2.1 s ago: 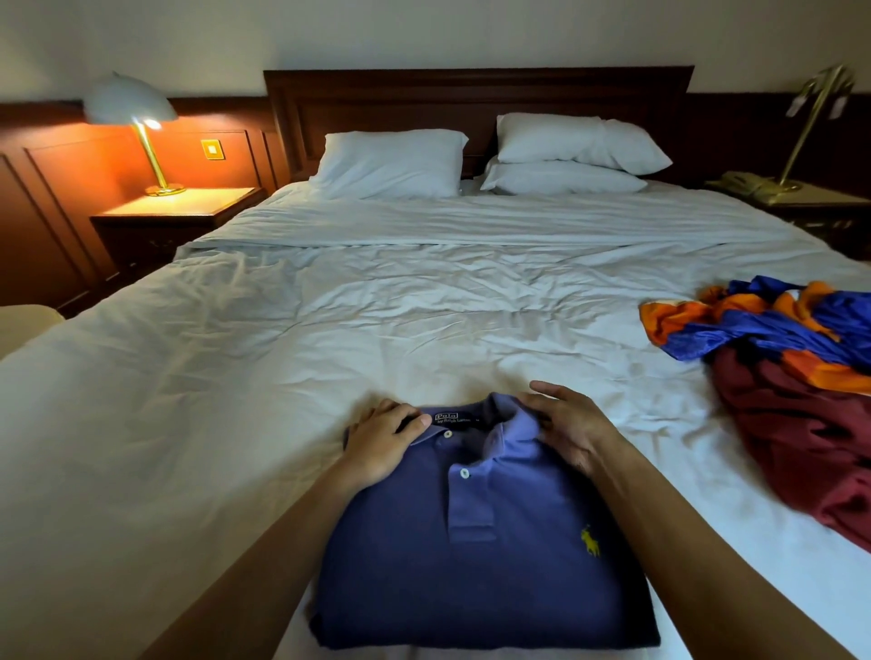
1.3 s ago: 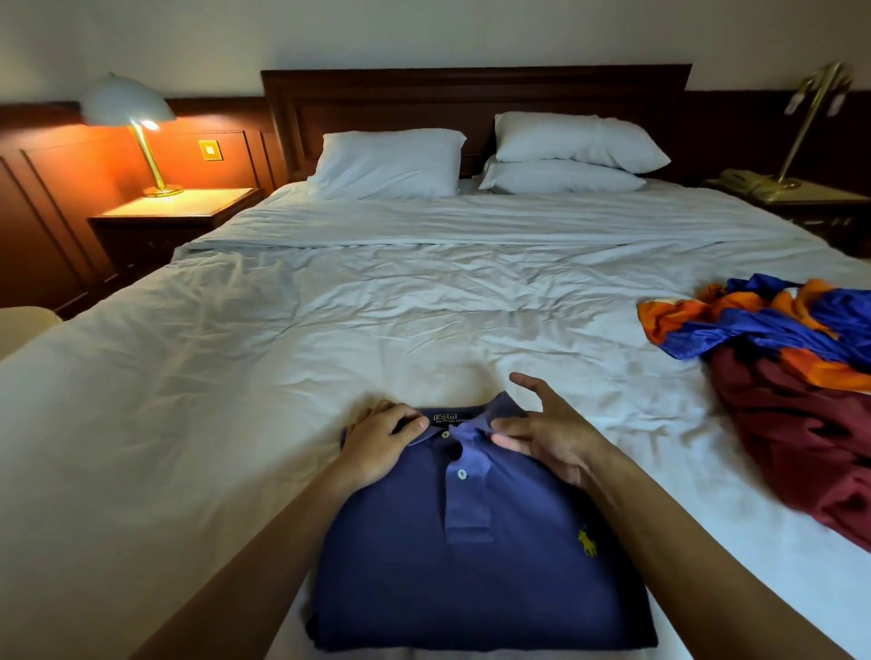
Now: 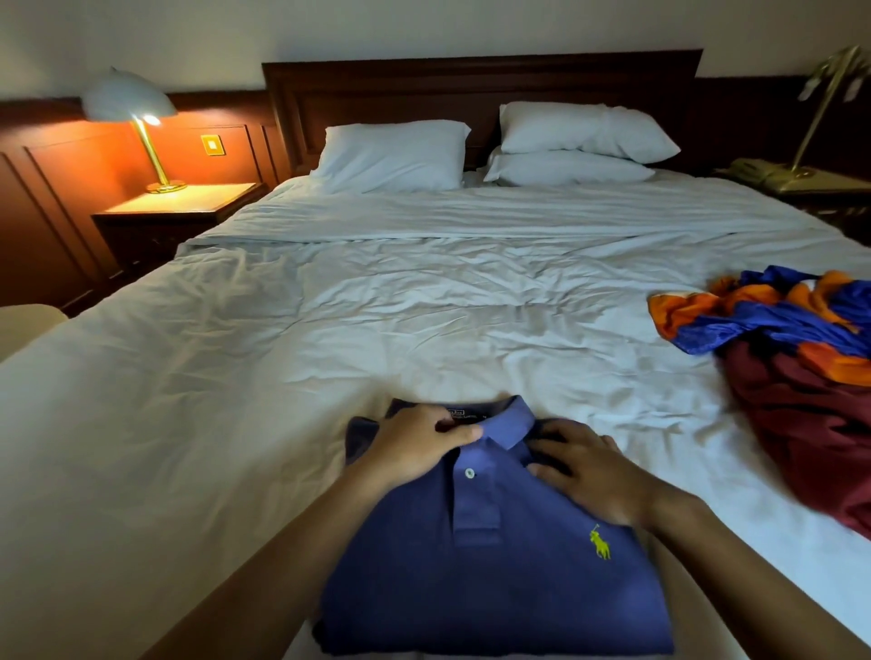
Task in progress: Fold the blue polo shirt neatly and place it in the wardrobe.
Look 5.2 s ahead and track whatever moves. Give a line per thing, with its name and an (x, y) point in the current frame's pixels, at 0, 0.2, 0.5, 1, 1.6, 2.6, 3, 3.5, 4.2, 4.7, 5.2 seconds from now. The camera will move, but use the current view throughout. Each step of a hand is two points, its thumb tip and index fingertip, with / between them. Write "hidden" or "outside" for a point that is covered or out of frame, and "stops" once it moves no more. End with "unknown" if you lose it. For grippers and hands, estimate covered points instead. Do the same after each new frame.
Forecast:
left hand: (477, 426)/(451, 446) (451, 427)/(444, 435) (522, 421)/(488, 434) (437, 411)/(411, 407) (355, 462)/(359, 459) (386, 416)/(379, 433) (378, 406)/(356, 391) (422, 453)/(429, 432) (454, 440)/(455, 427) (452, 441)/(458, 445) (442, 442)/(455, 447)
right hand: (525, 467)/(519, 448) (536, 519)/(514, 455) (586, 421)/(592, 434) (584, 457)/(598, 441) (575, 481)/(580, 466) (565, 414)/(577, 412) (573, 402)/(587, 381) (510, 437)/(509, 434) (496, 437)/(484, 432) (488, 439)/(477, 434) (488, 441)/(477, 432)

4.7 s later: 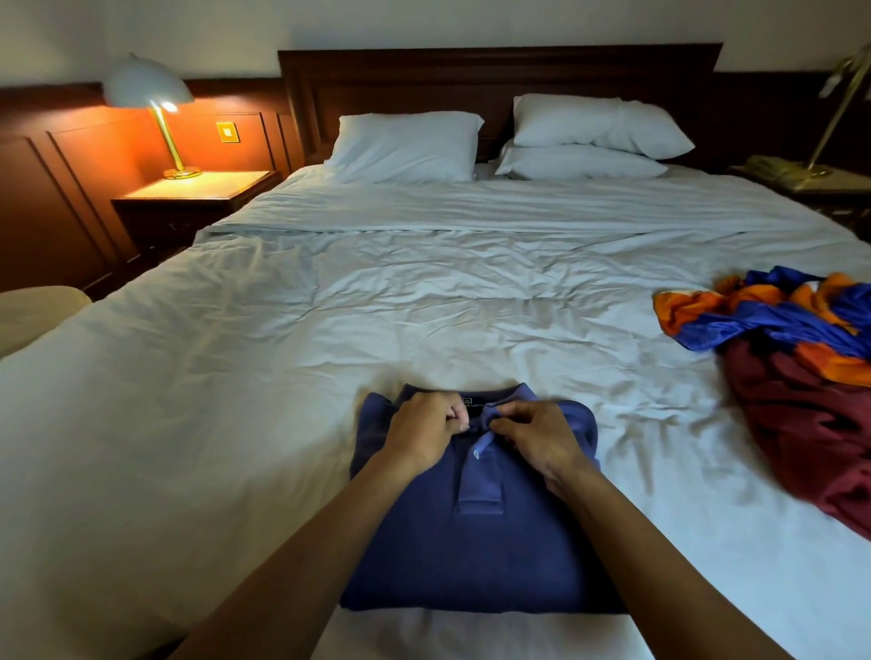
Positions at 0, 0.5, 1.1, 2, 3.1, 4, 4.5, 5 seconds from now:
left hand: (460, 425)/(465, 428) (450, 425)/(462, 431) (462, 423)/(461, 408) (459, 414)/(462, 407) (466, 414)/(462, 406) (450, 417)/(443, 408) (458, 416)/(458, 400) (451, 423)/(453, 413)
right hand: (494, 424)/(483, 419) (494, 425)/(484, 417) (483, 425)/(470, 419) (476, 428)/(476, 419) (477, 417)/(477, 414) stops

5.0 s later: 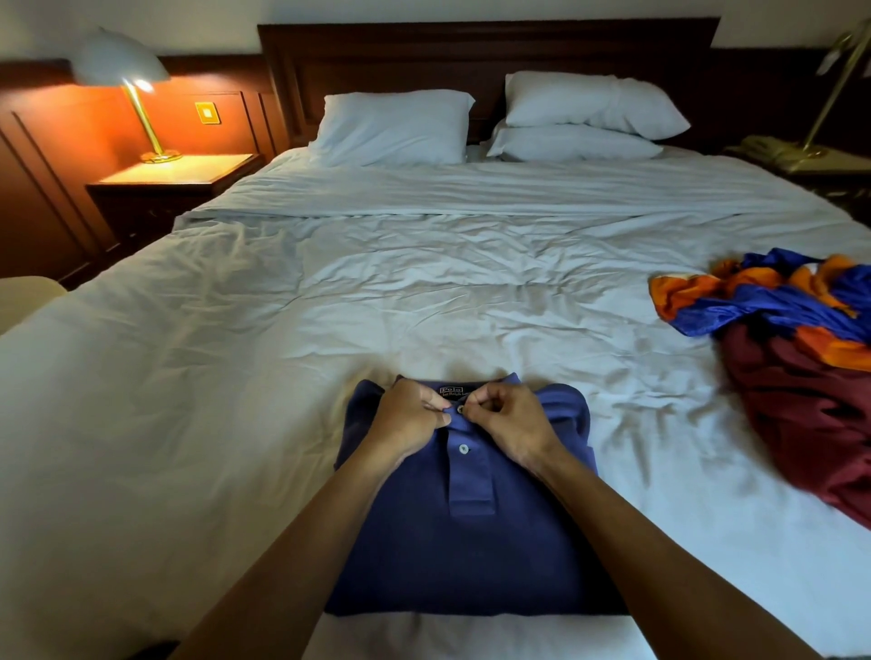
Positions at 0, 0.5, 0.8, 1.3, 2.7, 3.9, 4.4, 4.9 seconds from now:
left hand: (441, 415)/(443, 404) (456, 410)/(447, 399) (441, 386)/(445, 389) (436, 381)/(427, 401) (374, 401)/(366, 403) (389, 384)/(384, 396) (381, 382)/(375, 388) (374, 379)/(371, 389)
right hand: (468, 409)/(468, 415) (467, 405)/(476, 405) (477, 389)/(467, 376) (450, 407)/(472, 406) (545, 403)/(549, 373) (535, 402)/(566, 412) (543, 386)/(581, 409) (561, 381)/(547, 392)

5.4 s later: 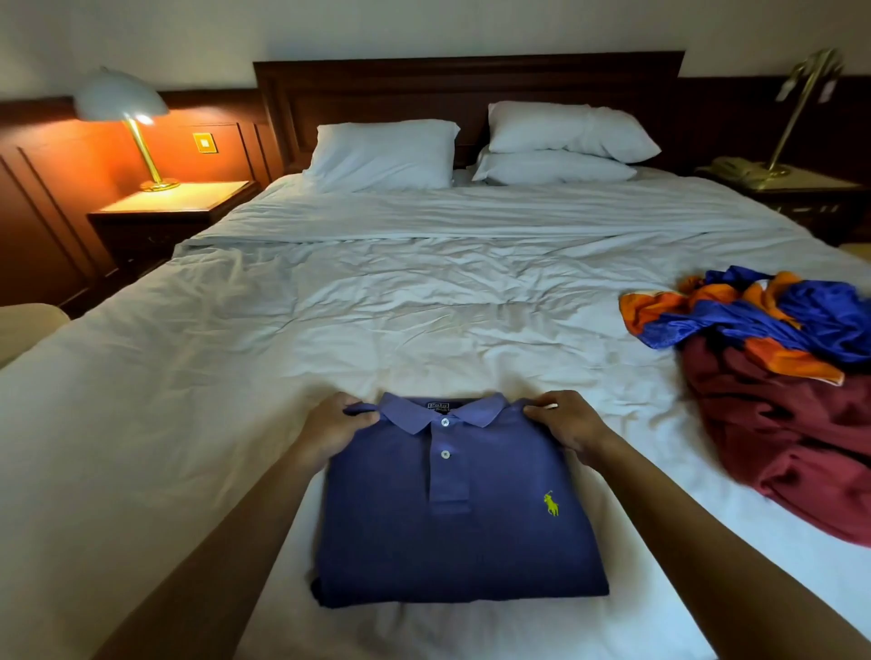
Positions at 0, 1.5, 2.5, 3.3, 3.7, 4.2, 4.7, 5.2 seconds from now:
blue polo shirt: (456, 501) outside hidden hidden hidden hidden hidden hidden
right hand: (527, 412)/(532, 422) outside unknown

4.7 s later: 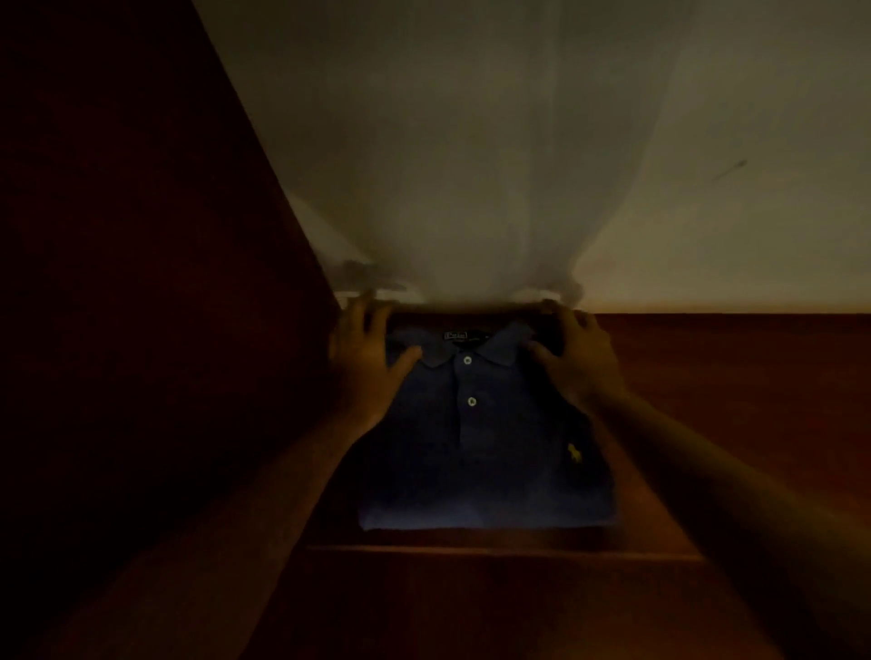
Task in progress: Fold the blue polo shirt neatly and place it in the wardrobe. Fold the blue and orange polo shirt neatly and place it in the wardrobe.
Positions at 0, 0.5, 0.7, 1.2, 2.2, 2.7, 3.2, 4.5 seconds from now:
blue polo shirt: (479, 429) (459, 440) (455, 440) (461, 447) (442, 433) (480, 468) (480, 468) hidden
left hand: (417, 349)/(391, 309) (426, 454)/(413, 372) (416, 467)/(407, 368) (400, 466)/(394, 366) (413, 415)/(396, 364) (586, 430)/(579, 383) unknown
right hand: (527, 342)/(542, 300) (489, 433)/(500, 377) (487, 424)/(518, 364) (505, 412)/(551, 360) (479, 426)/(506, 374) outside unknown

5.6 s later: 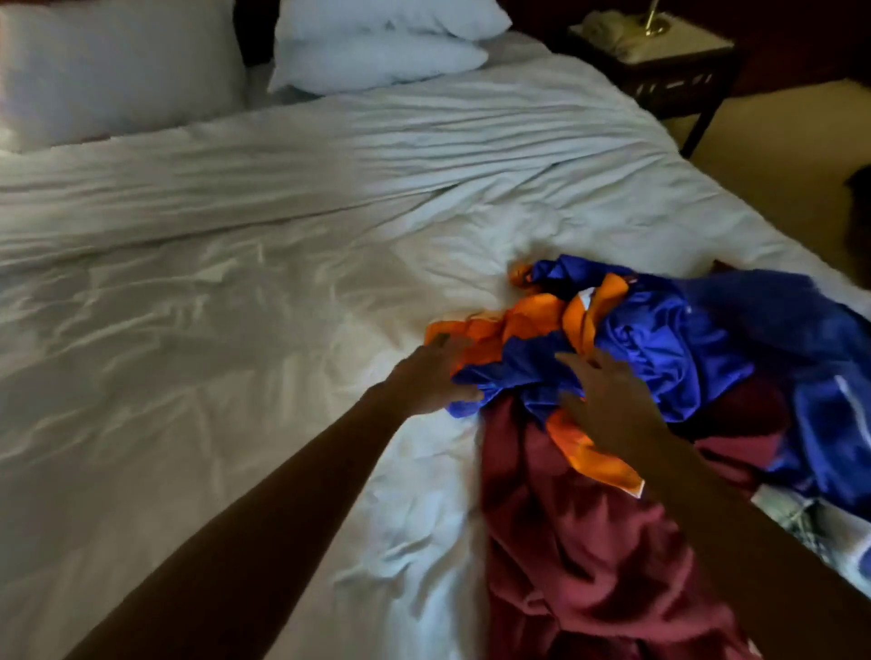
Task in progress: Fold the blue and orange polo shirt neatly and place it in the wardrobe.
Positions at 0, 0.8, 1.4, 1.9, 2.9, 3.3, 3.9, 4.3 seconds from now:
blue and orange polo shirt: (592, 354) (90, 326) (196, 473) (46, 649) outside outside outside outside
left hand: (486, 402)/(475, 346) outside (98, 612)/(107, 528) outside outside outside outside outside
right hand: (557, 399)/(560, 357) (32, 326)/(107, 283) (185, 543)/(227, 480) outside outside outside outside outside

